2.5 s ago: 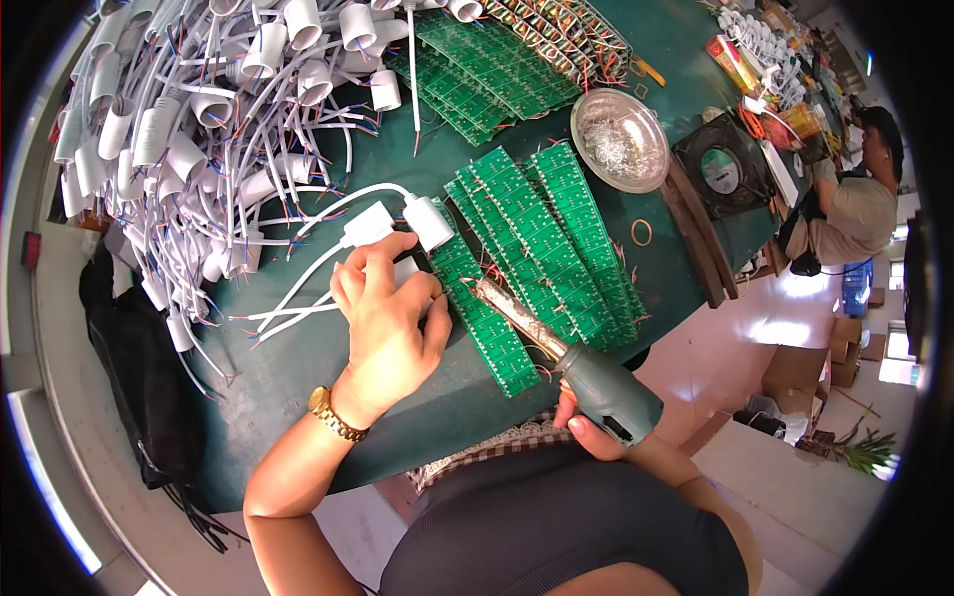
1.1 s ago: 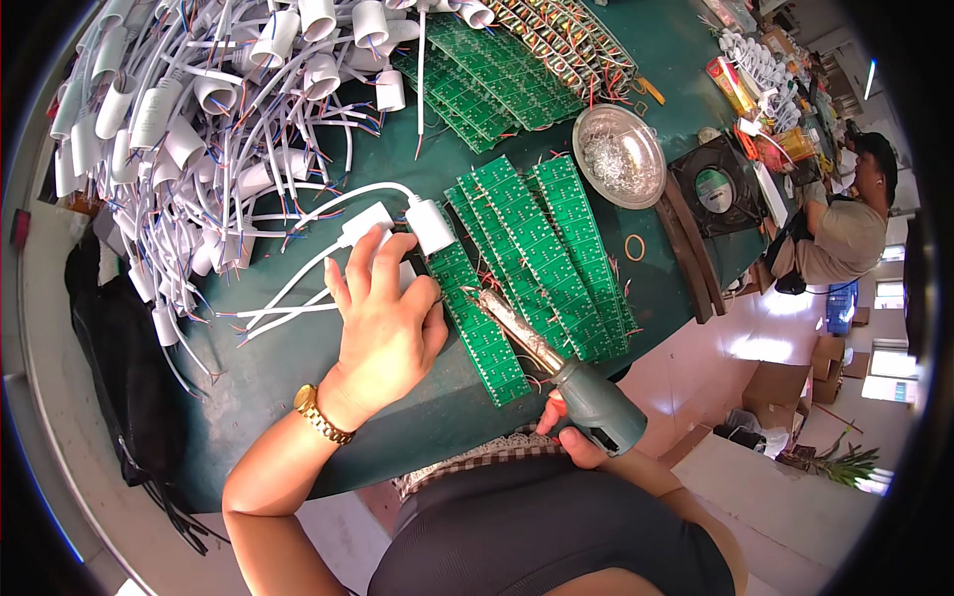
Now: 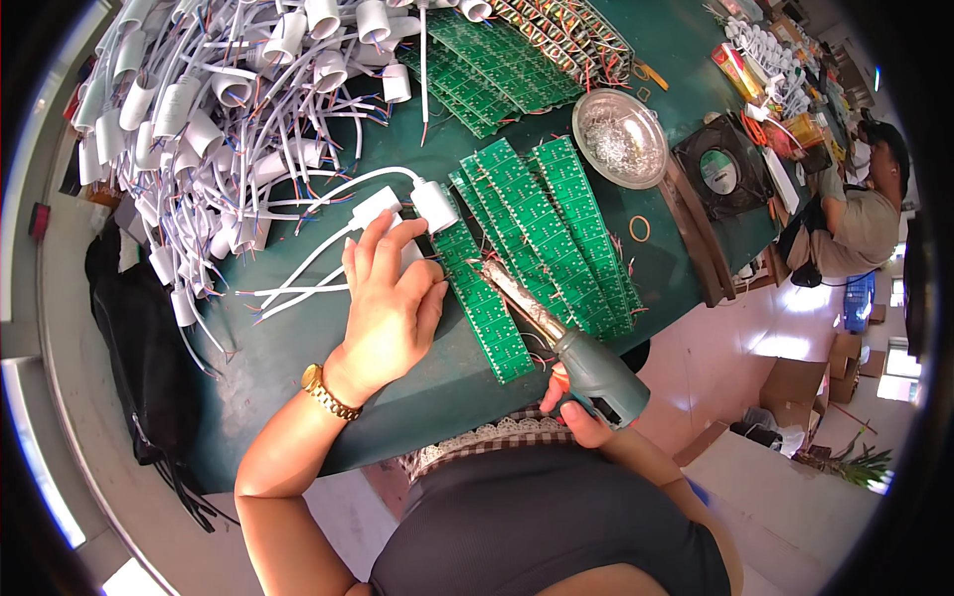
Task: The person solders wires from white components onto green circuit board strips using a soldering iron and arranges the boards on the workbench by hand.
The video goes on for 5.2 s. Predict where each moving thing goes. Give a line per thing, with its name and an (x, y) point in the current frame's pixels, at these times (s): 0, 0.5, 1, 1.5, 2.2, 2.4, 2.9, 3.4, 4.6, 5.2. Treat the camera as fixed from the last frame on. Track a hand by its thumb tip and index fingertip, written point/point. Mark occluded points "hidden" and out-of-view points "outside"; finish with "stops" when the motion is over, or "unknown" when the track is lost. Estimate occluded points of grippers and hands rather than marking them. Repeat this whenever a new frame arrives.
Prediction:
dark green soldering gun: (578, 355) (569, 370) (566, 367) (592, 360) (607, 353) (614, 353) (605, 355) (593, 356) (592, 367) (567, 388)
right hand: (555, 407)/(554, 400) (551, 420)/(550, 402) (554, 414)/(554, 405) (568, 415)/(557, 373) (584, 410)/(576, 366) (587, 405)/(581, 363) (576, 405)/(571, 365) (563, 409)/(557, 375) (571, 419)/(564, 385) (556, 440)/(546, 411)

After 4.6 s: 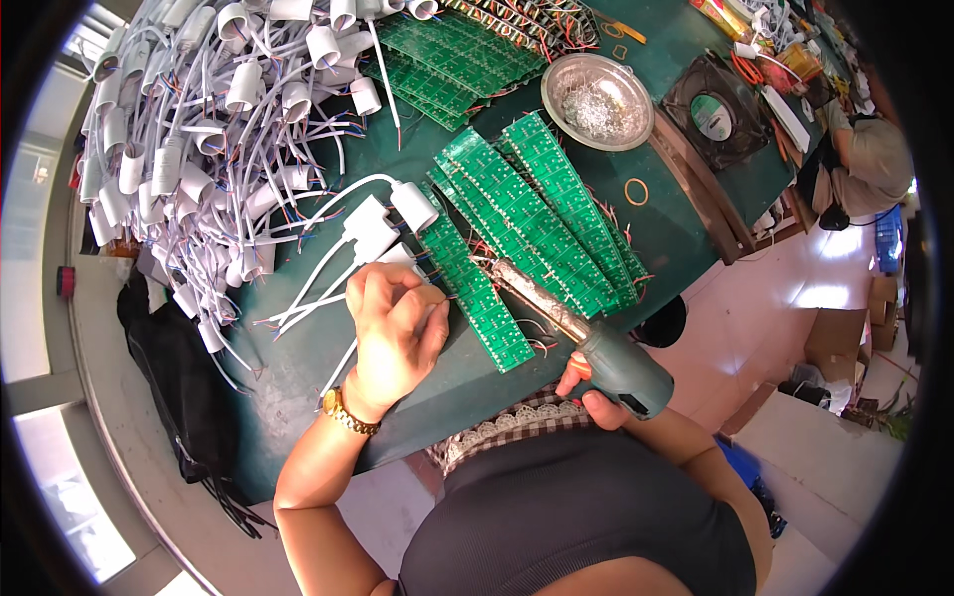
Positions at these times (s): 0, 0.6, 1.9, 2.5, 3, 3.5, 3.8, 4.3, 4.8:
dark green soldering gun: (602, 346) (583, 369) (607, 366) (591, 369) (577, 371) (590, 361) (616, 339) (619, 335) (642, 331)
white lamp socket with cable: hidden (422, 314) (429, 310) (432, 313) (432, 311) (437, 313) (421, 280) (425, 273) (432, 259)
left hand: (435, 310)/(437, 301) (430, 303)/(431, 301) (436, 300)/(436, 296) (439, 301)/(441, 298) (439, 301)/(441, 295) (442, 303)/(444, 296) (446, 313)/(441, 284) (387, 247)/(392, 240) (335, 13)/(357, 9)
right hand: (586, 401)/(574, 368) (576, 424)/(565, 395) (588, 403)/(587, 377) (570, 417)/(570, 397) (571, 413)/(566, 393) (570, 418)/(564, 382) (594, 394)/(582, 369) (602, 392)/(592, 356) (618, 384)/(613, 347)

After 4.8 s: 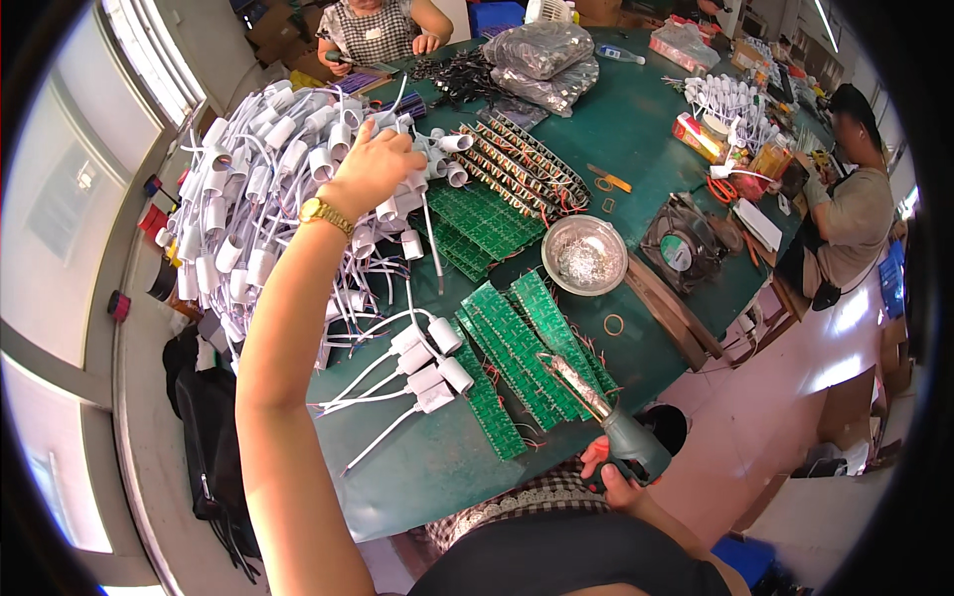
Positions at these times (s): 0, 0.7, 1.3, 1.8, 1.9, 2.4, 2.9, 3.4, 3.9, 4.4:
dark green soldering gun: (620, 428) (618, 421) (613, 420) (611, 426) (615, 429) (597, 462) (602, 463) (593, 474) (605, 466) (587, 467)
white lamp socket with cable: hidden hidden (474, 458) (451, 410) (453, 411) (452, 409) hidden hidden hidden hidden
left hand: (399, 167)/(415, 166) (426, 282)/(451, 259) (483, 466)/(487, 448) (468, 424)/(475, 407) (467, 423)/(475, 406) (461, 420)/(469, 408) stops
right hand: (600, 471)/(596, 442) (598, 465)/(590, 435) (599, 460)/(586, 428) (595, 472)/(585, 434) (593, 473)/(583, 442) (579, 485)/(567, 471) (592, 493)/(578, 481) (581, 505)/(581, 490) stops

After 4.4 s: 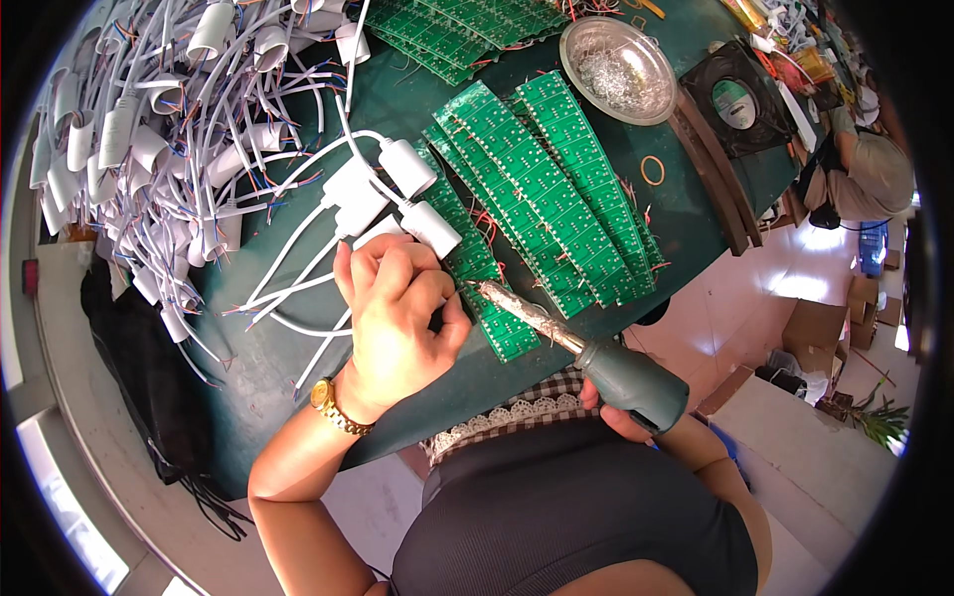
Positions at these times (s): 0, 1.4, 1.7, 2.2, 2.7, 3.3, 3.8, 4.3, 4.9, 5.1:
dark green soldering gun: (604, 364) (566, 320) (565, 314) (554, 317) (562, 309) (558, 295) (591, 321) (607, 322) (618, 316) (603, 311)
white lamp socket with cable: hidden hidden hidden hidden hidden hidden (399, 328) (424, 344) hidden hidden
left hand: (442, 300)/(446, 296) (435, 303)/(429, 300) (435, 300)/(432, 290) (320, 107)/(311, 78) (302, 63)/(309, 36) (173, 78)/(176, 75) (331, 362)/(339, 334) (419, 365)/(439, 337) (484, 368)/(495, 356) (463, 353)/(466, 339)
right hand: (594, 411)/(590, 387) (558, 374)/(554, 361) (558, 372)/(556, 359) (548, 370)/(544, 357) (555, 361)/(549, 342) (551, 348)/(539, 319) (569, 364)/(560, 343) (583, 369)/(583, 332) (603, 366)/(580, 321) (584, 360)/(568, 324)

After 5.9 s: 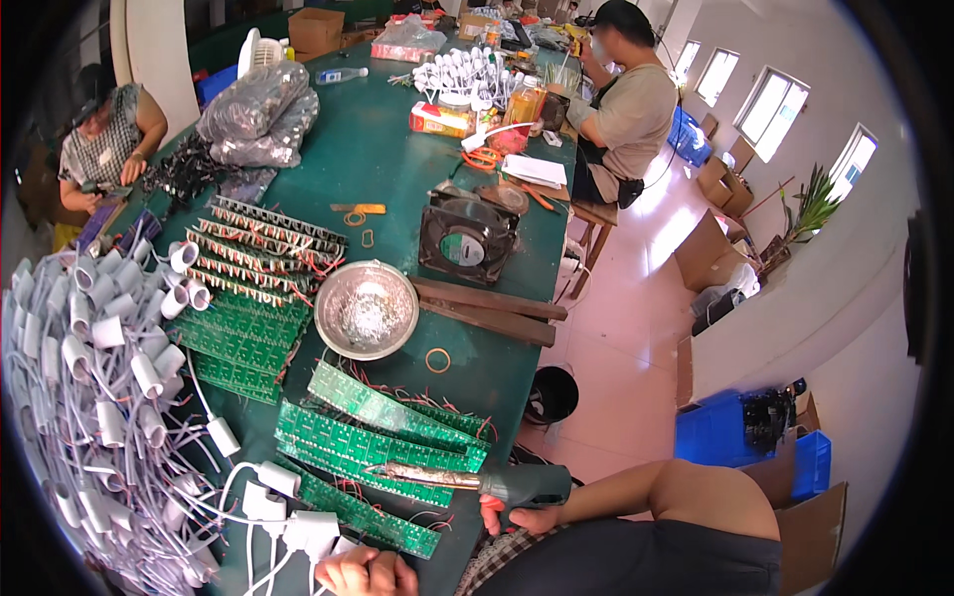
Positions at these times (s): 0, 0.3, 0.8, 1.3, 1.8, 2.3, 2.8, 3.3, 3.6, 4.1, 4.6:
dark green soldering gun: (502, 483) (501, 483) (492, 489) (517, 478) (516, 487) (537, 505) (534, 508) (539, 515) (538, 516) (549, 490) (537, 491)
left hand: (397, 562)/(392, 556) (397, 562)/(391, 558) (396, 559)/(389, 564) (394, 558)/(392, 558) (383, 555)/(381, 552) (377, 551)/(379, 549) stops
right hand: (510, 520)/(479, 504) (510, 520)/(479, 504) (501, 525)/(472, 512) (532, 519)/(488, 503) (534, 527)/(490, 508) (551, 539)/(532, 526) (551, 533)/(531, 522) (547, 543)/(532, 532) (546, 535)/(537, 524) (545, 527)/(535, 517) (537, 534)/(529, 514)

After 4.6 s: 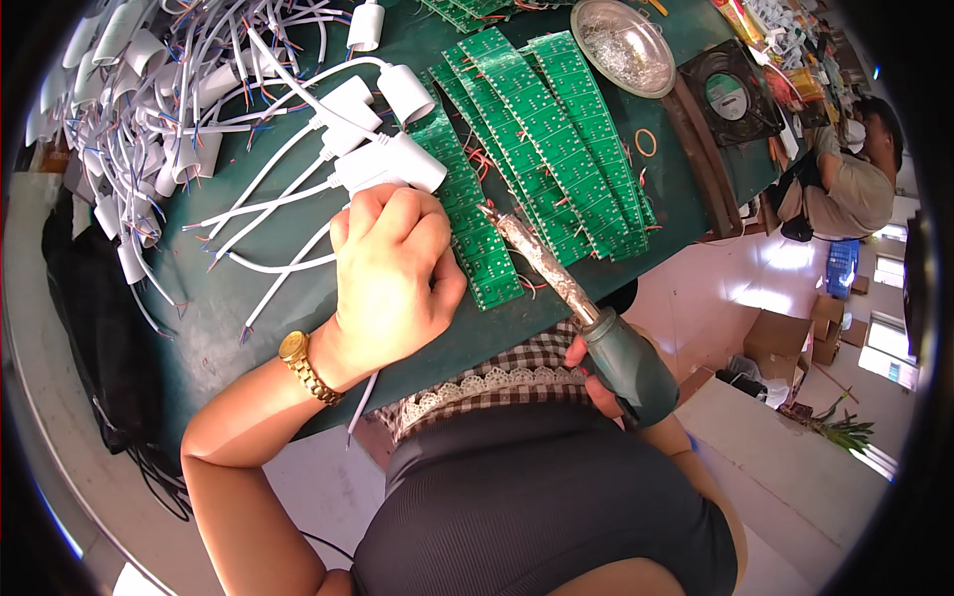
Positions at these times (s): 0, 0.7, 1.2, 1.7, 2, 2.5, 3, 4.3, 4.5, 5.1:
dark green soldering gun: (611, 338) (607, 332) (613, 335) (591, 355) (593, 355) (635, 304) (573, 208) (601, 214) (598, 213) (627, 241)
white lamp socket with cable: hidden (427, 269) (427, 269) (427, 274) (427, 273) (437, 272) (410, 226) (433, 213) stops
left hand: (430, 255)/(443, 245) (433, 253)/(439, 247) (427, 261)/(437, 253) (431, 265)/(438, 256) (433, 262)/(437, 255) (437, 262)/(444, 259) (432, 293)/(437, 238) outside unknown
right hand: (572, 380)/(578, 354) (581, 354)/(572, 343) (601, 387)/(579, 356) (570, 398)/(569, 369) (571, 393)/(567, 362) (609, 364)/(585, 314) (593, 277)/(527, 242) (605, 283)/(551, 239) (603, 282)/(547, 237) (606, 318)/(571, 256)

